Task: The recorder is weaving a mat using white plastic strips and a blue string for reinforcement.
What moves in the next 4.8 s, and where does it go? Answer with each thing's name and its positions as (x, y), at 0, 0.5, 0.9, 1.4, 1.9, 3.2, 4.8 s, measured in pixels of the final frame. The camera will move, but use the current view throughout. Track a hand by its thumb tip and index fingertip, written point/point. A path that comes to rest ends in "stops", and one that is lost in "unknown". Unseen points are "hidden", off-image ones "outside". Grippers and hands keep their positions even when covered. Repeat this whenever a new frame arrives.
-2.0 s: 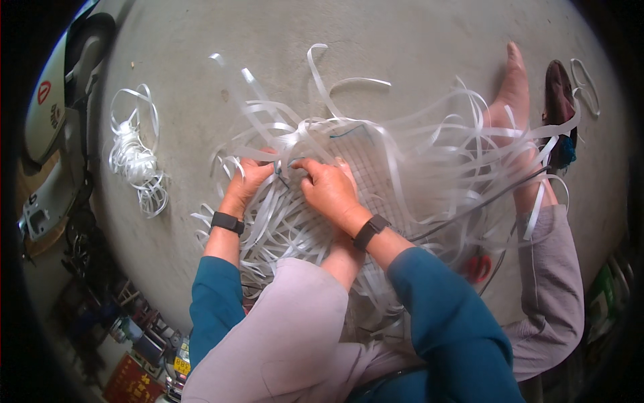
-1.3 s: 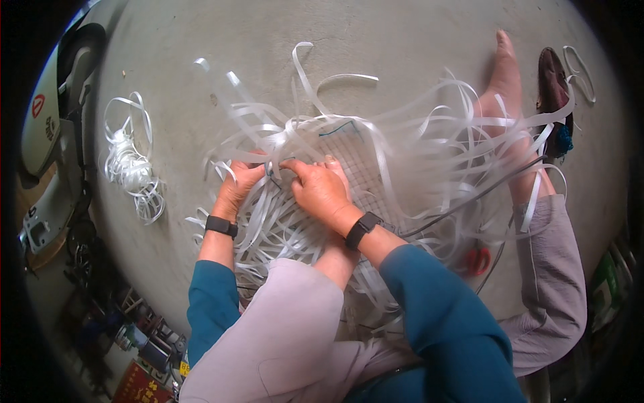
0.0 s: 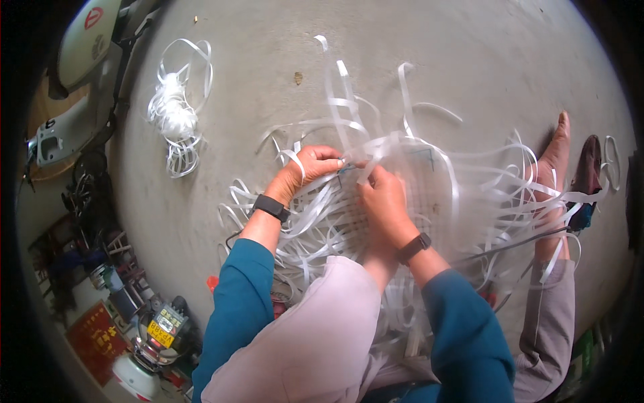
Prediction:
blue string: (347, 168) (345, 170) (354, 171) (353, 169) (350, 167) (346, 169) (355, 194)
left hand: (343, 167)/(346, 162) (344, 168)/(348, 162) (350, 174)/(351, 170) (347, 170)/(349, 167) (346, 167)/(348, 164) (343, 169)/(345, 165) (354, 216)/(359, 205)
right hand: (364, 179)/(362, 170) (357, 172)/(358, 172) (356, 170)/(361, 174) (355, 171)/(358, 172) (361, 176)/(359, 174) (358, 175)/(356, 172) (379, 199)/(374, 196)

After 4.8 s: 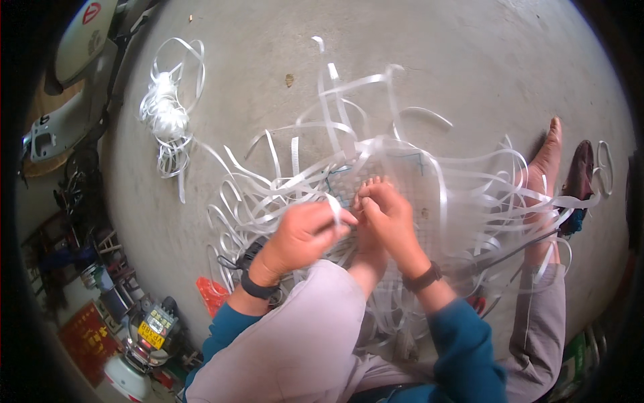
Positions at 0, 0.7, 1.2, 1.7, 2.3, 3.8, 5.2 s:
blue string: (342, 197) (346, 200) (353, 198) (346, 191) (330, 176) stops
left hand: (341, 221)/(346, 209) (347, 206)/(347, 187) (347, 200)/(347, 186) (332, 185)/(334, 172) (318, 163)/(316, 148) (331, 178)/(327, 176) (327, 172)/(323, 161)
right hand: (366, 202)/(362, 200) (367, 212)/(364, 209) (361, 208)/(358, 205) (364, 199)/(362, 200) (347, 193)/(347, 193) (342, 185)/(343, 185) (350, 176)/(352, 179)

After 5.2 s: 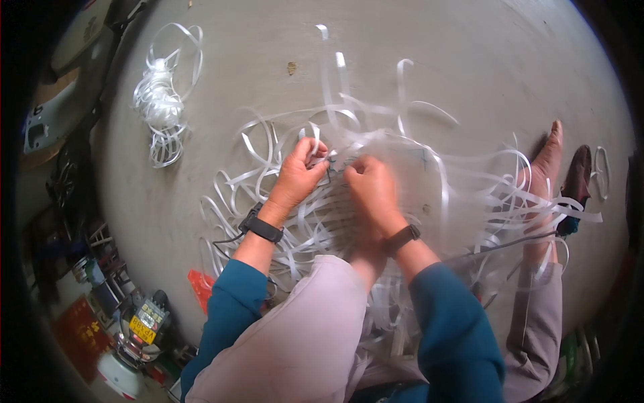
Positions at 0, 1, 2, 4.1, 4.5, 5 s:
left hand: (328, 164)/(324, 151) (324, 162)/(320, 148) (331, 165)/(332, 152) (339, 165)/(338, 159) stops

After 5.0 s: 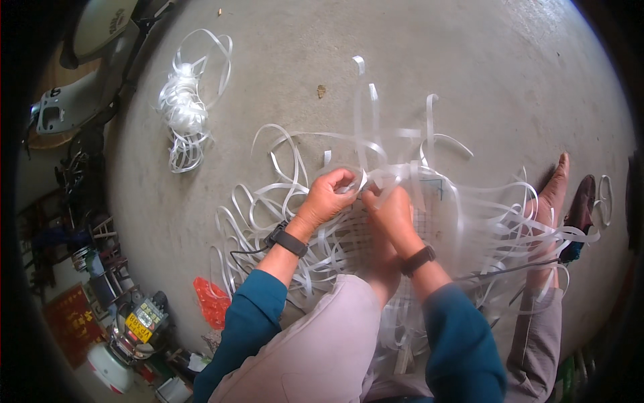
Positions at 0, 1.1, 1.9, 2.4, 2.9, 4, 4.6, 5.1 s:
blue string: (360, 192) (357, 191) (355, 191) (356, 205) (353, 207) (356, 207) (353, 199) (351, 200)
left hand: (358, 193)/(358, 180) (359, 186)/(360, 180) (322, 187)/(323, 182) (351, 226)/(352, 218) (344, 192)/(344, 183) (347, 185)/(341, 184) (345, 181)/(341, 180) (346, 183)/(342, 175)
right hand: (368, 194)/(372, 196) (365, 190)/(366, 189) (383, 205)/(382, 197) (359, 228)/(360, 223) (359, 245)/(370, 252) (376, 249)/(388, 255) (368, 239)/(371, 226) (357, 255)/(359, 257)

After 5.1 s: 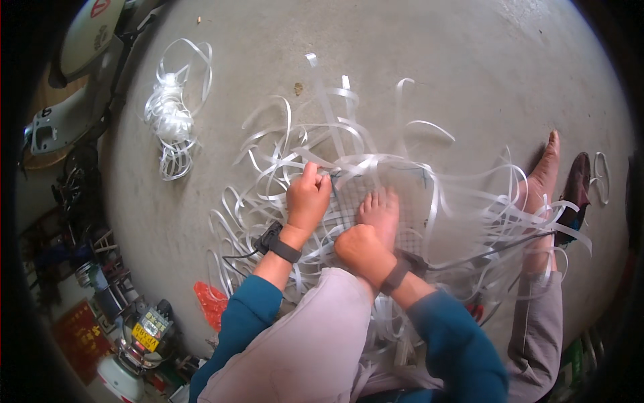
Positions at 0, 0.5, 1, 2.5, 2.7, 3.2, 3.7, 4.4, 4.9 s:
left hand: (328, 177)/(323, 170) (333, 190)/(331, 188) (333, 189)/(334, 188) (335, 185)/(336, 185) (334, 184)/(333, 183) (331, 187)/(329, 183) (331, 188)/(328, 184) (334, 193)/(333, 190) (332, 193)/(333, 191)
right hand: (346, 248)/(348, 250) (345, 251)/(347, 251) (357, 204)/(357, 200) (347, 186)/(350, 182) (348, 188)/(351, 184) (351, 187)/(350, 180) (344, 185)/(346, 185) (340, 181)/(340, 184) (336, 183)/(338, 188)

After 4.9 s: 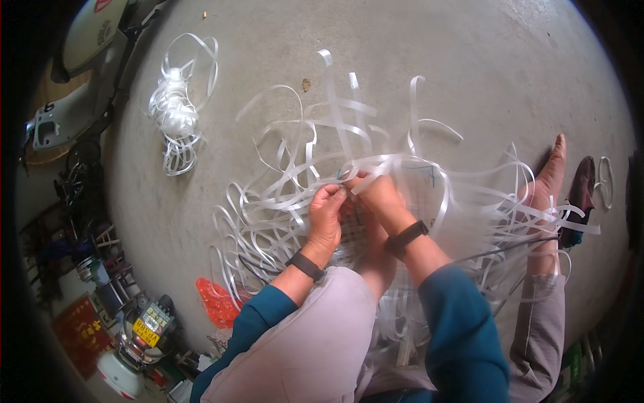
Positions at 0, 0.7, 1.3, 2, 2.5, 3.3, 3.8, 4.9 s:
right hand: (347, 180)/(349, 185) (354, 171)/(358, 189) (358, 184)/(362, 188) (357, 188)/(359, 179) (355, 184)/(356, 180) (363, 183)/(361, 182) (364, 191)/(361, 187) (366, 180)/(367, 186)

